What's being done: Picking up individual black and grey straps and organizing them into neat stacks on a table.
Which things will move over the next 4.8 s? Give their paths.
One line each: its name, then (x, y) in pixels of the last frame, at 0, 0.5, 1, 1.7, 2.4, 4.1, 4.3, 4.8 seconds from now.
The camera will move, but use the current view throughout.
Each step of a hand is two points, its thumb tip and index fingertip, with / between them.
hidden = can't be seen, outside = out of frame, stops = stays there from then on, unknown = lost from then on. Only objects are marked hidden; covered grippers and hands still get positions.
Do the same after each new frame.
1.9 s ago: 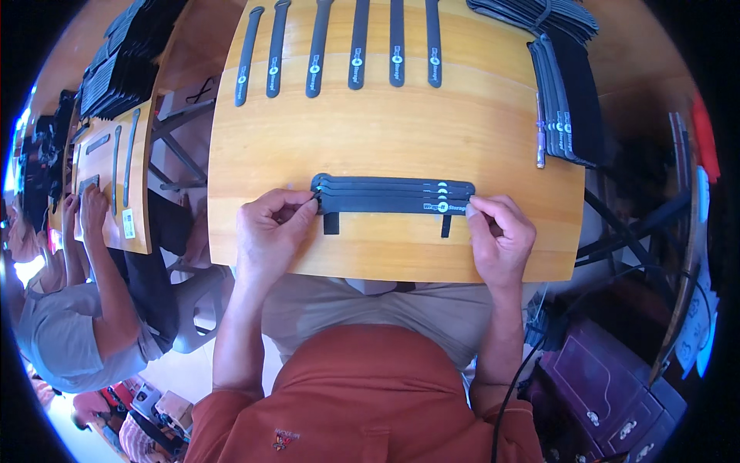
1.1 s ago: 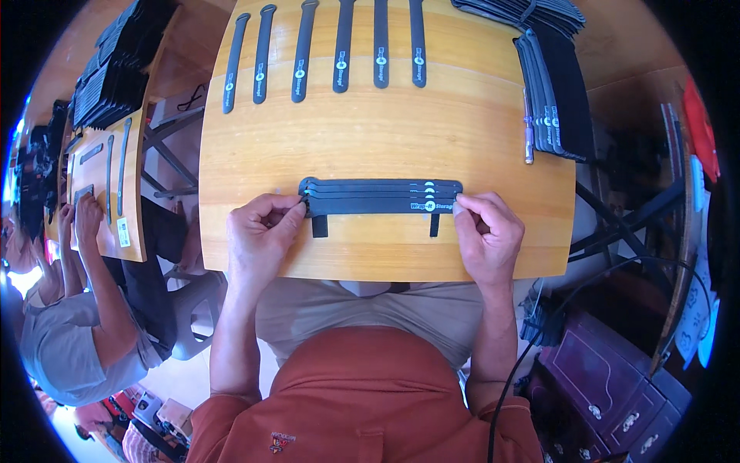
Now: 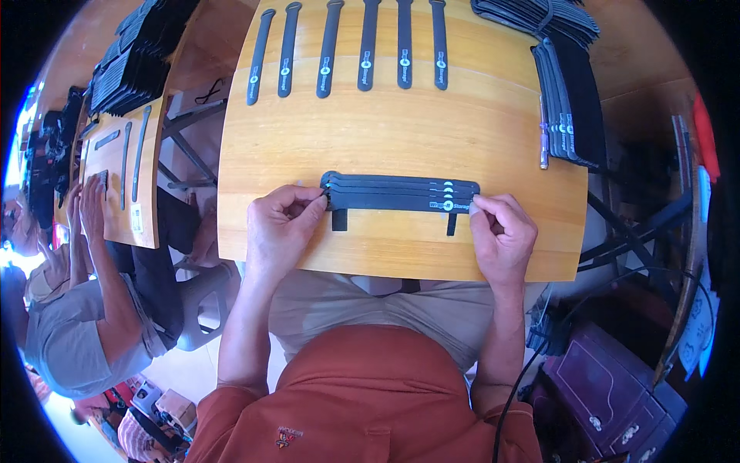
grey strap with logo: (439, 43) (439, 43) (439, 43) (439, 43) (439, 43) (462, 64) (461, 78) (478, 106)
left hand: (320, 201)/(319, 198) (319, 198)/(318, 196) (320, 195)/(320, 194) (324, 193)/(322, 189) (334, 246)/(325, 190) (344, 246)/(327, 194) (344, 244)/(326, 195) (330, 238)/(317, 197)
right hand: (477, 208)/(476, 201) (476, 207)/(474, 200) (475, 205)/(474, 200) (377, 236)/(393, 190) (378, 232)/(391, 187) (459, 111)/(465, 117) (480, 133)/(480, 130) (512, 160)/(515, 141)

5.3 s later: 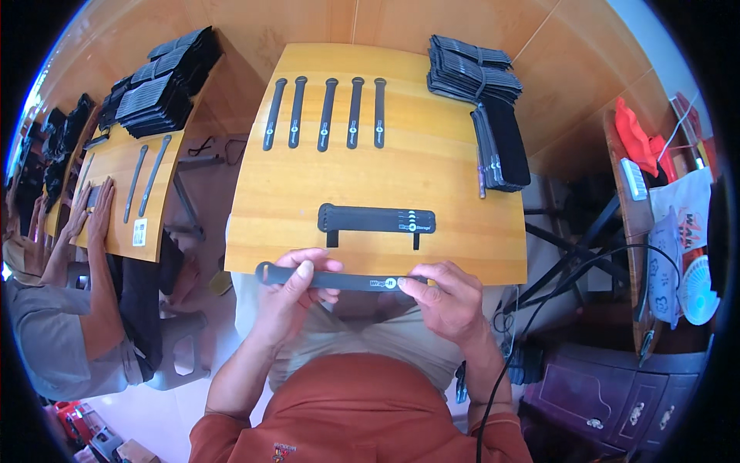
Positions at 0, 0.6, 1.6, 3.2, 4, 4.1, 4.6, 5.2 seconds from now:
grey strap with logo: (342, 281) (363, 266) (377, 230) (376, 223) stops
left hand: (303, 265)/(320, 245) (313, 275)/(313, 269) (318, 236)/(318, 235) stops
right hand: (414, 285)/(406, 282) (421, 271)/(426, 258) (435, 240)/(436, 231) stops

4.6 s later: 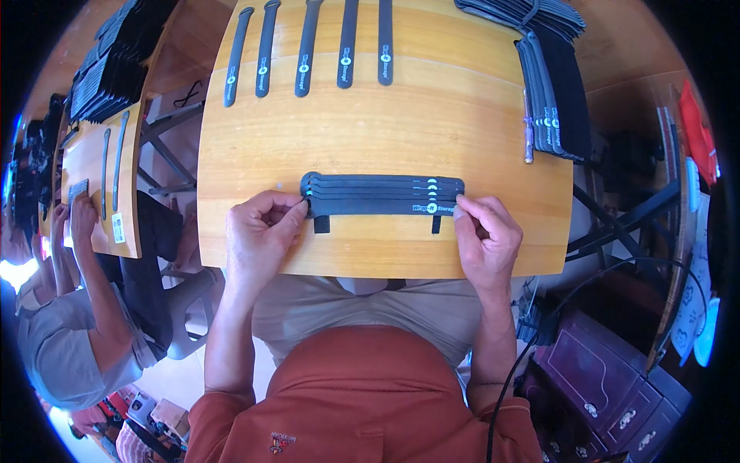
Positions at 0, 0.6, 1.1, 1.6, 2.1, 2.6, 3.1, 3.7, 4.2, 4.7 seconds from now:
left hand: (303, 204)/(301, 206) (304, 204)/(304, 204) (304, 205)/(304, 206) (303, 205)/(302, 205) (302, 203)/(301, 205) (304, 203)/(301, 202) (306, 199)/(303, 197) (306, 198)/(303, 194) (304, 207)/(297, 188) (325, 250)/(316, 196)
right hand: (462, 210)/(459, 199) (462, 208)/(460, 199) (462, 208)/(460, 200) (461, 208)/(459, 199) (459, 208)/(458, 198) (460, 208)/(459, 199) (458, 211)/(459, 197) (359, 232)/(364, 198) unknown

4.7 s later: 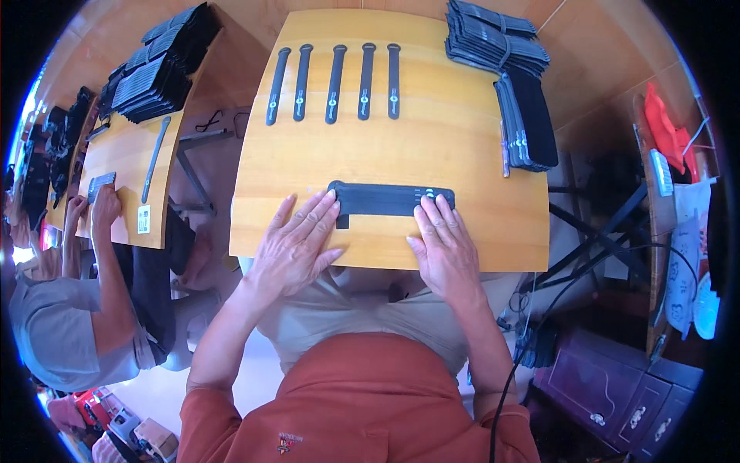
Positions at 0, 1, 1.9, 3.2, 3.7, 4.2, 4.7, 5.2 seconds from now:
grey strap with logo: (393, 81) (416, 91) (410, 204) (391, 218) (391, 213) stops
left hand: (341, 250)/(335, 204) (343, 252)/(336, 206) (348, 231)/(325, 181) (328, 218)/(332, 212) (324, 213)/(326, 211) stops
right hand: (410, 240)/(417, 210) (410, 137)/(410, 127) (471, 226)/(473, 206) (454, 224)/(452, 214) (454, 219)/(454, 212) stops

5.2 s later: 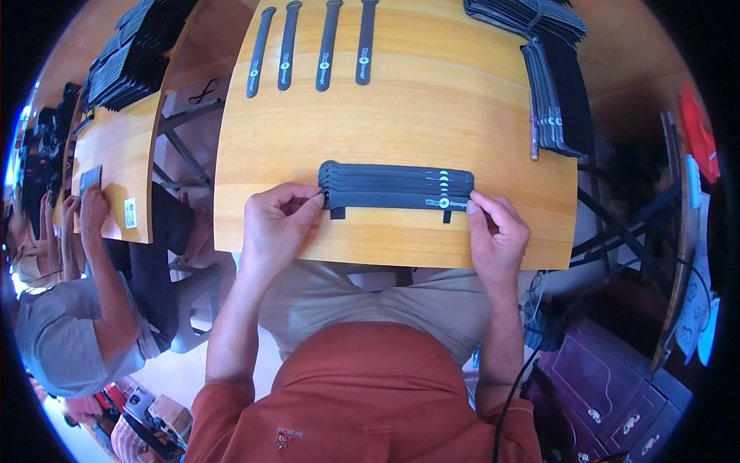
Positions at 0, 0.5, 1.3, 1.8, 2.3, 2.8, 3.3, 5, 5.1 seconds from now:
left hand: (319, 196)/(321, 196) (317, 199)/(318, 198) (319, 200)/(320, 200) (318, 200)/(319, 201) (318, 200)/(318, 199) (319, 201)/(319, 200) (319, 200)/(319, 199) (369, 248)/(364, 197) (368, 249)/(363, 199)
right hand: (471, 204)/(472, 195) (470, 205)/(471, 197) (471, 206)/(472, 198) (471, 206)/(472, 199) (470, 205)/(471, 198) (471, 206)/(472, 198) (471, 205)/(472, 196) (384, 228)/(394, 199) (384, 228)/(394, 199)

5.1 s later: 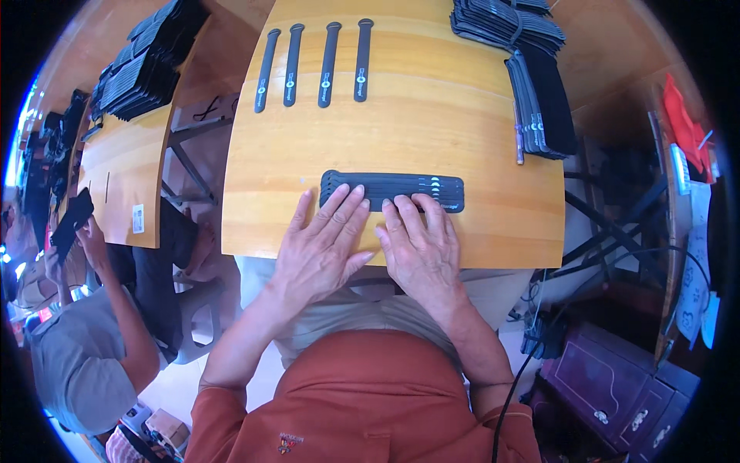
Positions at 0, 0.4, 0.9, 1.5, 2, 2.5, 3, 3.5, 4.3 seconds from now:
grey strap with logo: (363, 59) (363, 59) (363, 59) (393, 58) (460, 118) (392, 254) (400, 238) (393, 217) (393, 209)
left hand: (368, 254)/(362, 206) (369, 252)/(363, 204) (337, 252)/(333, 205) (337, 253)/(329, 202) (332, 251)/(325, 203) (338, 265)/(340, 232) (341, 260)/(345, 251) (327, 217)/(330, 217) (323, 208)/(325, 206)
right hand: (382, 233)/(390, 206) (378, 241)/(386, 206) (415, 199)/(426, 178) (385, 111)/(387, 102) (487, 133)/(483, 110) (452, 263)/(455, 247) (462, 230)/(462, 221) (463, 218)/(461, 209) (466, 215)/(465, 206)

